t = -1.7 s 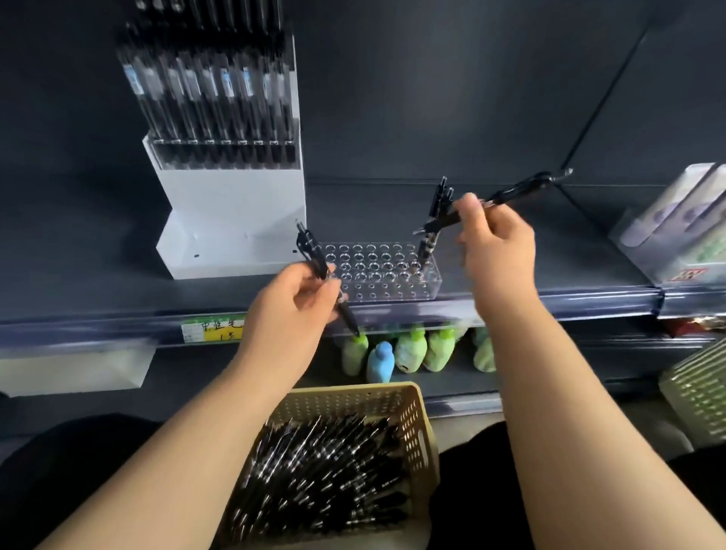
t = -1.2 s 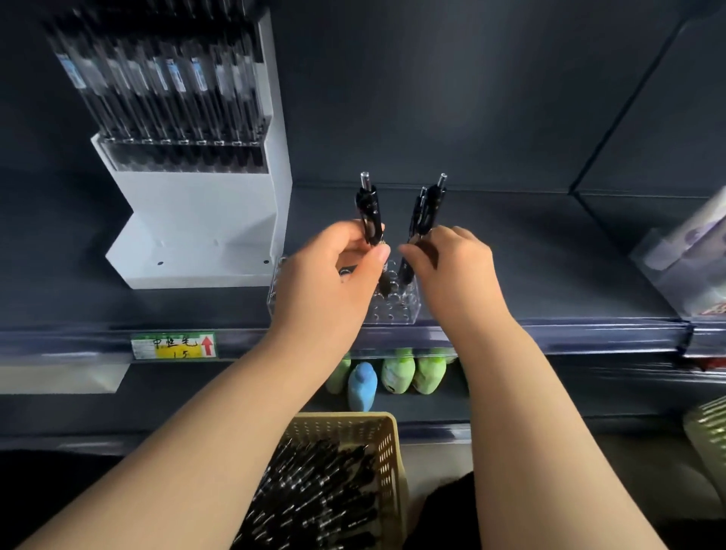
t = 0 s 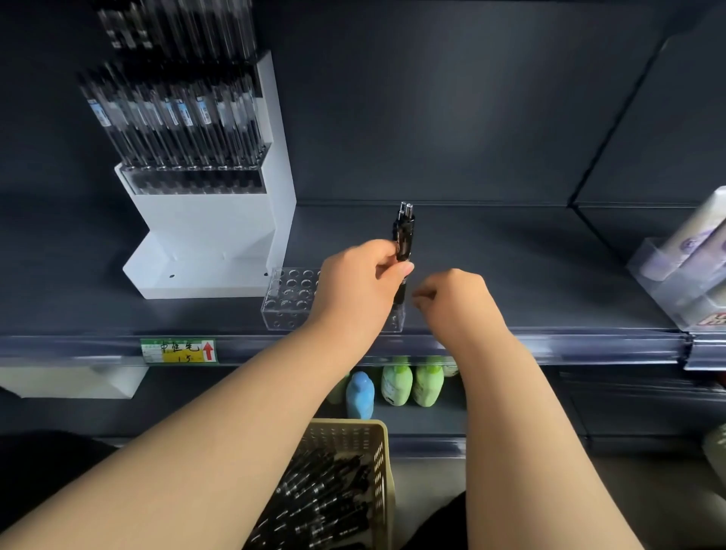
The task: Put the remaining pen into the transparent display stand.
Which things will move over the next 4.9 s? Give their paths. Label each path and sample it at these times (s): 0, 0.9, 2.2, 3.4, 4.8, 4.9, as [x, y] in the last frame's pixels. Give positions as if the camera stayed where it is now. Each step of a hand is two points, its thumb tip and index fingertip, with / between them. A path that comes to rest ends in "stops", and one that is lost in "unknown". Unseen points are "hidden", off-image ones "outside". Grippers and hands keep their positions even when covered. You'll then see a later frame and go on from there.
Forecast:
black retractable pen: hidden hidden hidden hidden [256, 409] [262, 366]
black retractable pen: hidden hidden hidden hidden [325, 285] [351, 251]
left hand: [406, 261]/[400, 260] [400, 277]/[388, 275] [246, 435]/[254, 401] [227, 515]/[237, 485] [264, 412]/[253, 395] [275, 369]/[263, 350]
right hand: [424, 300]/[410, 299] [417, 303]/[406, 308] [345, 437]/[340, 425] [300, 502]/[295, 478] [305, 324]/[291, 333] [316, 274]/[308, 291]

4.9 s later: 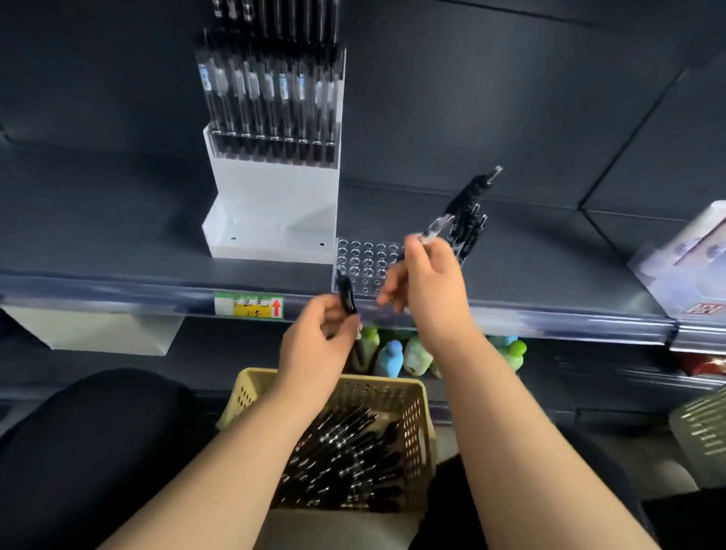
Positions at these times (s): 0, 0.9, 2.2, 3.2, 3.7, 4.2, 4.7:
black retractable pen: [351, 314] [437, 192] [450, 199] [467, 207] [454, 224] [458, 222] hidden
black retractable pen: [446, 220] [496, 147] [451, 210] hidden hidden hidden hidden
left hand: [361, 318]/[353, 301] [430, 206]/[429, 192] [438, 214]/[439, 198] [452, 215]/[461, 206] [443, 232]/[436, 228] [414, 251]/[413, 240] [325, 374]/[334, 344]
right hand: [411, 237]/[403, 251] [484, 151]/[508, 137] [458, 183]/[454, 179] [477, 185]/[465, 182] [479, 185]/[466, 183] [495, 191]/[485, 181] [365, 381]/[356, 359]

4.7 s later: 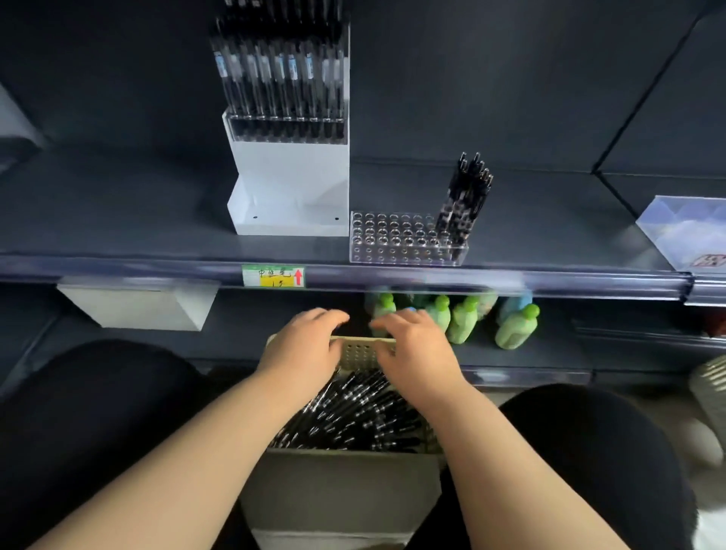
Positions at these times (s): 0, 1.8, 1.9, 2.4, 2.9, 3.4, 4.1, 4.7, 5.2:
black retractable pen: hidden [370, 381] [389, 382] [410, 401] [402, 396] [392, 376] [461, 193] [469, 184] hidden
black retractable pen: hidden hidden hidden hidden hidden [369, 376] [403, 234] [443, 187] [455, 192]
left hand: [341, 335]/[349, 309] [344, 404]/[342, 396] [338, 417]/[338, 406] [350, 418]/[341, 394] [334, 408]/[338, 396] [369, 387]/[363, 378] [415, 221]/[411, 207] [454, 178]/[452, 164] [468, 181]/[465, 171]
right hand: [378, 341]/[369, 322] [366, 376]/[370, 383] [381, 379]/[385, 381] [400, 392]/[397, 395] [395, 388]/[391, 387] [381, 370]/[385, 363] [479, 159]/[484, 151] [476, 146]/[477, 146] [468, 148]/[469, 142]

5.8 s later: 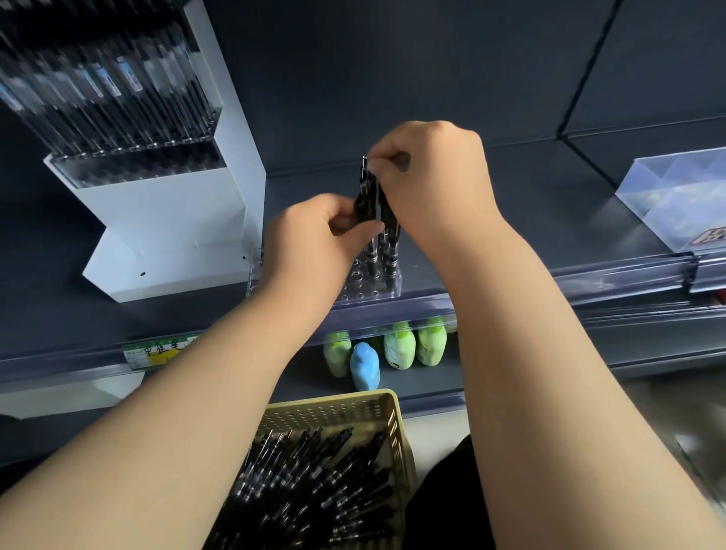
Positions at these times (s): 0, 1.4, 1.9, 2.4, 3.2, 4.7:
black retractable pen: hidden hidden hidden hidden [272, 449] [232, 376]
black retractable pen: hidden hidden hidden hidden [305, 443] [293, 259]
left hand: [381, 220]/[370, 213] [232, 479]/[238, 444] [207, 504]/[222, 488] [241, 504]/[257, 466] [268, 451]/[268, 456] [221, 343]/[229, 315]
right hand: [385, 159]/[369, 162] [300, 453]/[300, 431] [335, 526]/[332, 496] [332, 500]/[331, 470] [304, 447]/[312, 426] [298, 233]/[292, 252]

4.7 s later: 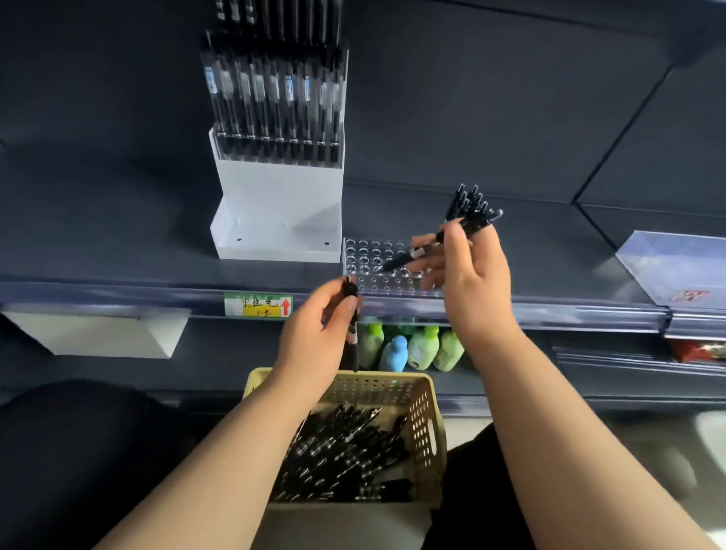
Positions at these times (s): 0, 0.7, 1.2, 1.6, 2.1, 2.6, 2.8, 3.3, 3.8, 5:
black retractable pen: [352, 323] [418, 199] [417, 195] [426, 198] [438, 202] [444, 215] [438, 222] hidden hidden hidden
black retractable pen: [440, 242] [446, 196] [439, 195] [438, 214] hidden hidden hidden hidden hidden hidden
left hand: [350, 296]/[356, 277] [420, 183]/[421, 165] [418, 178]/[417, 159] [428, 180]/[428, 161] [439, 186]/[441, 163] [452, 201]/[452, 183] [443, 211]/[438, 204] [395, 261]/[394, 237] [312, 403]/[313, 368] [315, 433]/[317, 423]
right hand: [448, 225]/[443, 236] [453, 156]/[450, 157] [461, 149]/[445, 155] [455, 179]/[429, 184] [448, 175]/[429, 178] [487, 182]/[483, 160] [494, 186]/[490, 161] [448, 235]/[434, 211] [360, 405]/[355, 386] [349, 416]/[354, 425]

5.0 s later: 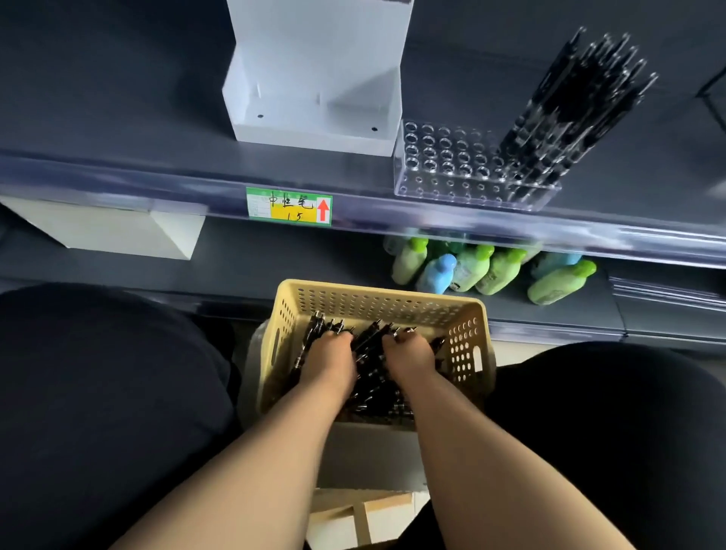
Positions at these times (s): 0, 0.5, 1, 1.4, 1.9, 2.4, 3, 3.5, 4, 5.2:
black retractable pen: hidden [355, 336] [388, 320] [473, 230] [579, 82] [547, 106] [606, 81] [560, 124] hidden hidden
black retractable pen: [397, 337] [383, 341] [412, 323] [592, 150] [606, 69] [584, 77] hidden hidden hidden hidden
left hand: [348, 350]/[350, 340] [351, 340]/[351, 317] [403, 314]/[398, 292] [513, 200]/[496, 173] [622, 55]/[620, 24] [584, 81]/[572, 61] [630, 74]/[654, 25] [580, 126]/[551, 111] [435, 228]/[426, 202] [335, 356]/[348, 338]
right hand: [385, 336]/[388, 345] [377, 325]/[381, 329] [418, 301]/[416, 285] [654, 104]/[668, 66] [655, 4]/outside [616, 29]/outside [629, 53]/[604, 23] [657, 39]/[632, 18] [534, 163]/[504, 149] [396, 369]/[392, 363]

